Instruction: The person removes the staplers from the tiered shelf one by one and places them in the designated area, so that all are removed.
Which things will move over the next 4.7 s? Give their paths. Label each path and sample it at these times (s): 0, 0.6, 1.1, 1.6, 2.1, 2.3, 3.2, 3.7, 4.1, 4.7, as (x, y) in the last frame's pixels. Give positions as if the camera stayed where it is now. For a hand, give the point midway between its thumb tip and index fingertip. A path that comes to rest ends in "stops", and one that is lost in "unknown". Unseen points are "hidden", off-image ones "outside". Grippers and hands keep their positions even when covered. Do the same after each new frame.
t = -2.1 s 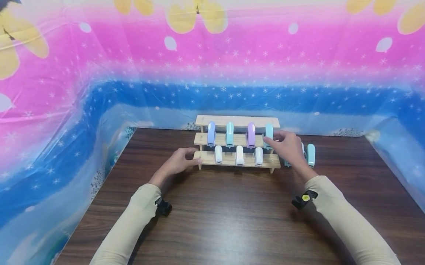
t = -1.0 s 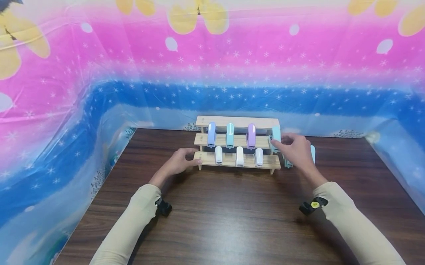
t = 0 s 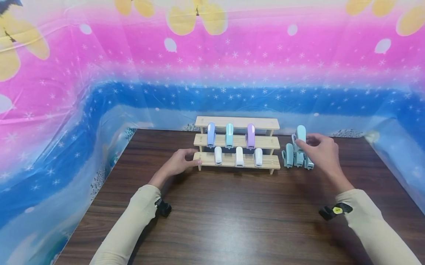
mint green stapler: (300, 137) (316, 140) (324, 146) (325, 151) (323, 156) (322, 157) stops
right hand: (292, 137) (307, 140) (316, 144) (318, 149) (317, 154) (316, 155) (313, 156) (313, 144) (303, 138) (279, 133)

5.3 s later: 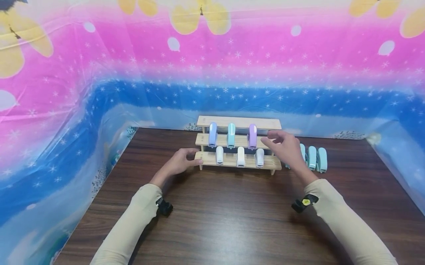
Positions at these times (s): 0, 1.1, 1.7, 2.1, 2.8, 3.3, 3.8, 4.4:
purple stapler: (253, 136) (253, 136) (253, 137) (258, 136) (272, 136) (286, 136) (299, 136) (316, 136)
right hand: (258, 136) (246, 138) (247, 138) (252, 138) (265, 137) (279, 137) (292, 137) (309, 136)

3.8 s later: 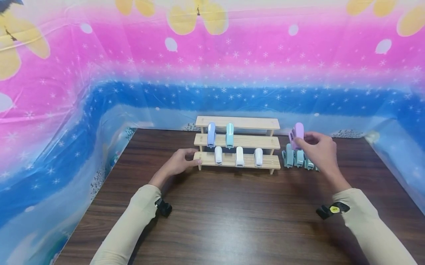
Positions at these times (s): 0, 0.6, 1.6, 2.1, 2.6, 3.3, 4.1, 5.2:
purple stapler: (297, 135) (315, 135) (337, 143) (334, 151) (332, 156) (332, 158) stops
right hand: (290, 136) (307, 135) (330, 142) (327, 149) (326, 154) (326, 156) (327, 145) (296, 133)

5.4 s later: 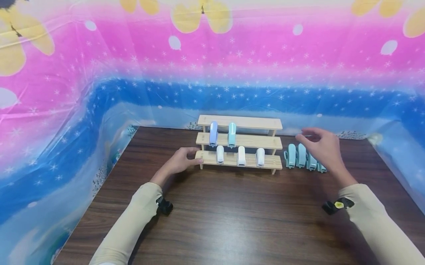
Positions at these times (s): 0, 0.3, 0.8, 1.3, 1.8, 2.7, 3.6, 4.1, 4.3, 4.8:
mint green stapler: (232, 134) (232, 134) (232, 134) (232, 134) (232, 134) (232, 134) (234, 135) (245, 132) (251, 132) (269, 132)
right hand: (290, 132) (278, 131) (257, 129) (238, 132) (229, 134) (226, 135) (229, 135) (239, 133) (245, 132) (263, 132)

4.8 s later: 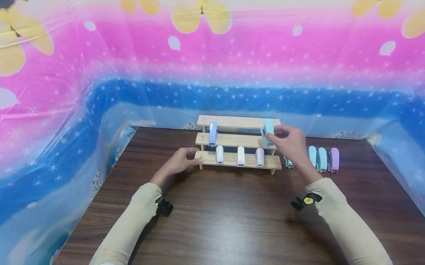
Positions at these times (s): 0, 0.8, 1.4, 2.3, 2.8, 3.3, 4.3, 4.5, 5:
mint green stapler: (268, 132) (293, 132) (312, 134) (341, 138) (351, 144) (352, 151) (345, 161) stops
right hand: (262, 132) (285, 132) (304, 133) (332, 137) (342, 142) (344, 149) (339, 156) stops

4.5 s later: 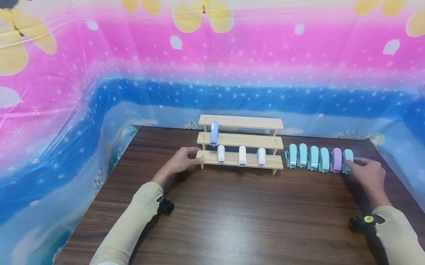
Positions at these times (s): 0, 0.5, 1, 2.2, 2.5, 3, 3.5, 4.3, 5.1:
right hand: (341, 157) (342, 156) (339, 143) (279, 130) (263, 129) (238, 131) (220, 133) (209, 135) (210, 135)

